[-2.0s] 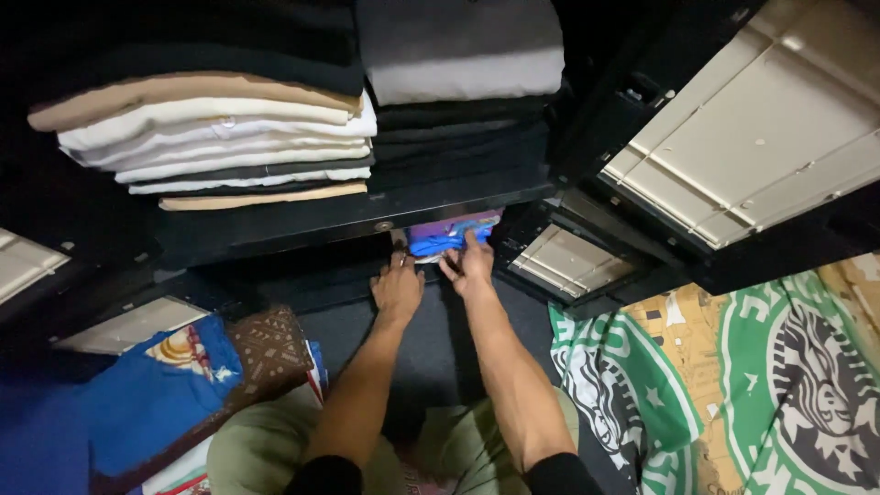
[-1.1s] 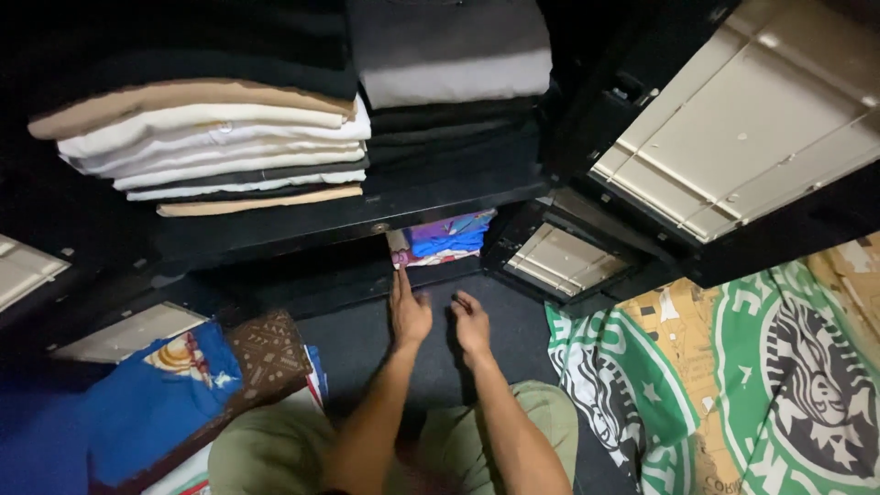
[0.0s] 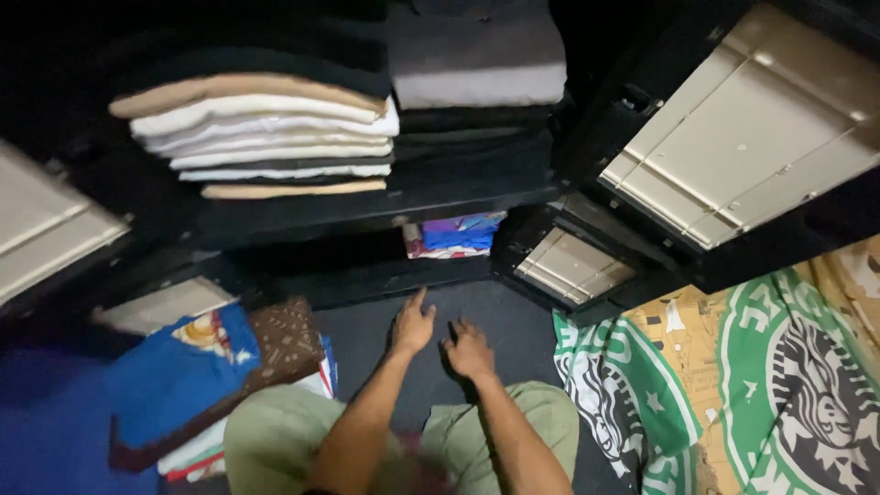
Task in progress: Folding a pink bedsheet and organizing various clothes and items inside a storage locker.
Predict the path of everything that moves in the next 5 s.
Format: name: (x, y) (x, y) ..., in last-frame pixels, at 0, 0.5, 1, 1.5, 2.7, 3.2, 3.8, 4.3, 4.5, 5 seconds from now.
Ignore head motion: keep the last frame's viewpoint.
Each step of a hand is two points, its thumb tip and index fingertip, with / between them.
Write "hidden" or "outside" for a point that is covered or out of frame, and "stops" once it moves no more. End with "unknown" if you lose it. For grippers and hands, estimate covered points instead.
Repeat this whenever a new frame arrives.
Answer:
folded blue printed garment: (183, 368) (183, 368) (183, 368) (183, 368) (179, 366) (174, 362) (408, 395) (500, 434) (538, 453) (510, 468)
left hand: (432, 305)/(424, 289) (401, 369)/(394, 344) (374, 410)/(367, 379) (245, 390)/(209, 350) (232, 376)/(224, 346) (214, 365)/(204, 352) (420, 445)/(420, 410) (481, 413)/(459, 363) (519, 420)/(505, 369) (383, 388)/(382, 363)
right hand: (443, 340)/(453, 323) (419, 393)/(425, 360) (402, 394)/(420, 362) (398, 391)/(416, 362) (408, 392)/(417, 362) (397, 383)/(417, 379) (419, 389)/(418, 376) (541, 446)/(548, 408) (571, 461)/(599, 442) (544, 394)/(564, 369)

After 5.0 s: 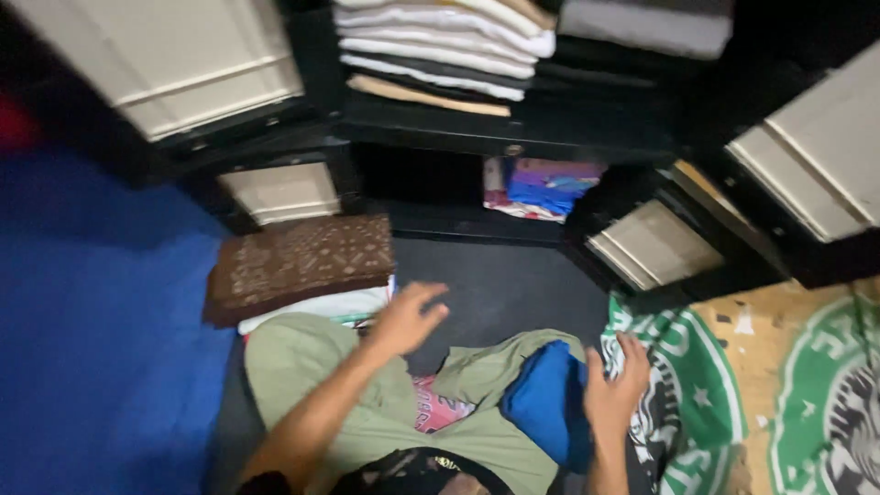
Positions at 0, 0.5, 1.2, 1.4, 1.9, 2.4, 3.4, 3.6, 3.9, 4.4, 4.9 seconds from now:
folded brown patterned cloth: (305, 261) (289, 257) (282, 259) (282, 256) (254, 248) (339, 369) (349, 407) (364, 391) (530, 374) (604, 381) (597, 371)
folded dark maroon cloth: (220, 305) (220, 305) (214, 309) (221, 311) (206, 267) (296, 275) (265, 363) (262, 348) (398, 312) (482, 329) (467, 342)
left hand: (444, 309)/(445, 289) (338, 295)/(341, 248) (338, 282)/(343, 248) (330, 269)/(328, 234) (276, 279)/(275, 233) (345, 405)/(343, 353) (286, 387)/(249, 340) (283, 371)/(258, 327) (419, 338)/(388, 293) (494, 342)/(487, 294) (551, 363)/(542, 323)
right hand: (594, 352)/(619, 335) (361, 250)/(390, 246) (362, 245)/(383, 252) (394, 241)/(394, 249) (393, 241)/(354, 258) (393, 344)/(393, 303) (425, 415)/(435, 361) (444, 406)/(446, 361) (620, 382)/(632, 352) (609, 385)/(643, 368) (594, 373)/(619, 356)

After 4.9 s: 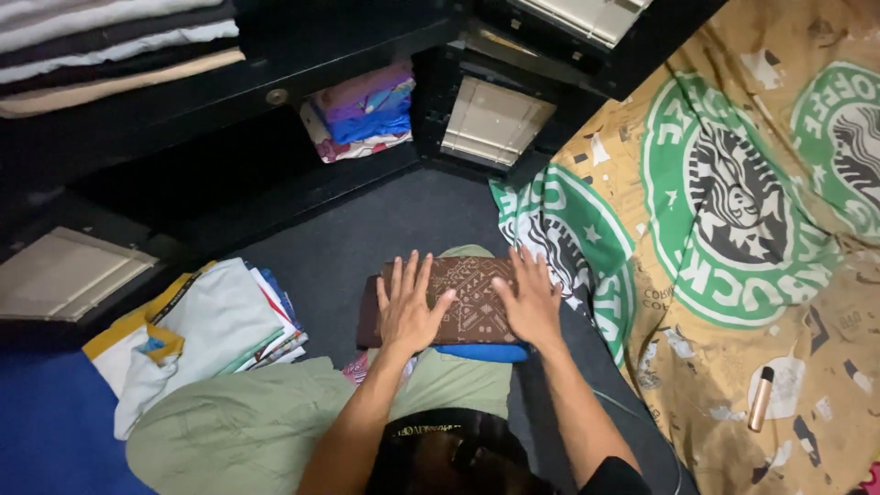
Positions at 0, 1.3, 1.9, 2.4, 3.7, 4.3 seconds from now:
folded dark maroon cloth: (369, 316) hidden hidden hidden outside outside
left hand: (453, 291)/(429, 257) (420, 350)/(405, 301) (397, 325)/(406, 318) (433, 358)/(437, 311) (470, 320)/(464, 273) (418, 302)/(389, 269)
right hand: (493, 277)/(509, 248) (513, 290)/(534, 260) (563, 314)/(516, 302) (521, 359)/(516, 307) (542, 269)/(540, 265) (527, 279)/(542, 277)

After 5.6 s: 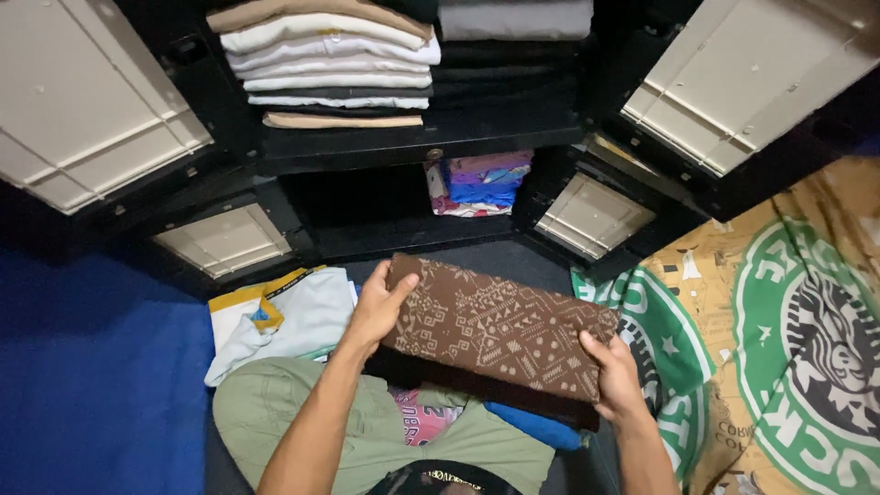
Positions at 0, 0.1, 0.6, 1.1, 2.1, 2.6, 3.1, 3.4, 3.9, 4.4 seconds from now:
folded brown patterned cloth: (498, 327) (493, 318) (414, 291) (439, 290) (468, 302) (500, 278) outside outside (576, 11) (576, 11)
folded dark maroon cloth: (488, 389) (488, 389) (488, 389) (488, 389) (488, 389) (488, 389) (488, 389) (488, 389) (488, 389) (520, 361)
left hand: (414, 275)/(410, 266) (405, 269)/(397, 255) (330, 270)/(372, 224) (353, 270)/(398, 234) (416, 265)/(416, 241) (458, 252)/(442, 221) (510, 31)/(486, 2) (491, 71)/(481, 14) (497, 98)/(485, 33) (513, 360)/(504, 326)
right hand: (583, 334)/(579, 321) (583, 322)/(579, 307) (483, 398)/(468, 386) (524, 356)/(513, 324) (544, 380)/(527, 351) (563, 357)/(569, 336) outside (564, 6)/(557, 28) (565, 39)/(560, 52) (527, 367)/(543, 342)

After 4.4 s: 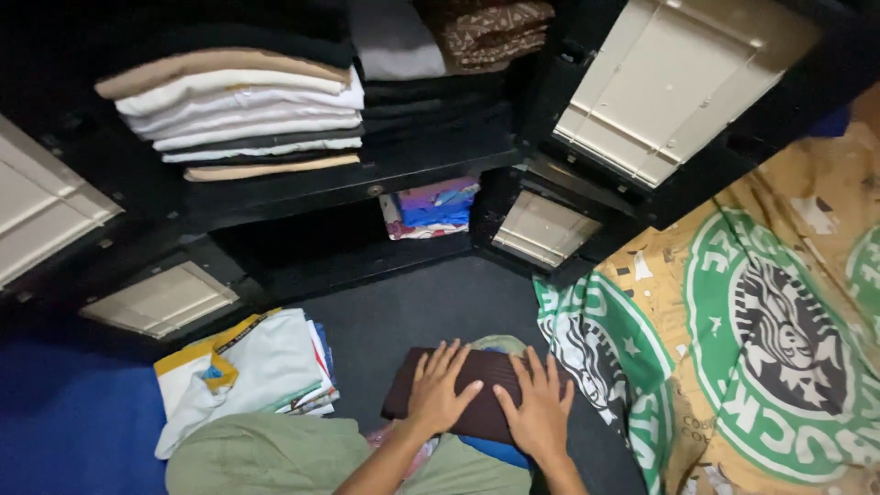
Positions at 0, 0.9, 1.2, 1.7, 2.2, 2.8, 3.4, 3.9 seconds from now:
folded dark maroon cloth: (478, 393) (478, 392) (481, 370) (488, 373) (526, 360) (504, 389) (494, 379) (497, 379)
left hand: (481, 380)/(469, 345) (406, 351)/(401, 342) (400, 338)/(399, 318) (450, 379)/(446, 349) (436, 359)/(448, 357) (444, 355)/(449, 353) (440, 358)/(438, 343) (439, 358)/(437, 340)
right hand: (495, 385)/(509, 356) (566, 379)/(575, 365) (595, 361)/(589, 351) (551, 402)/(575, 347) (596, 391)/(576, 361) (500, 412)/(507, 370) (515, 362)/(533, 335) (573, 373)/(564, 382)

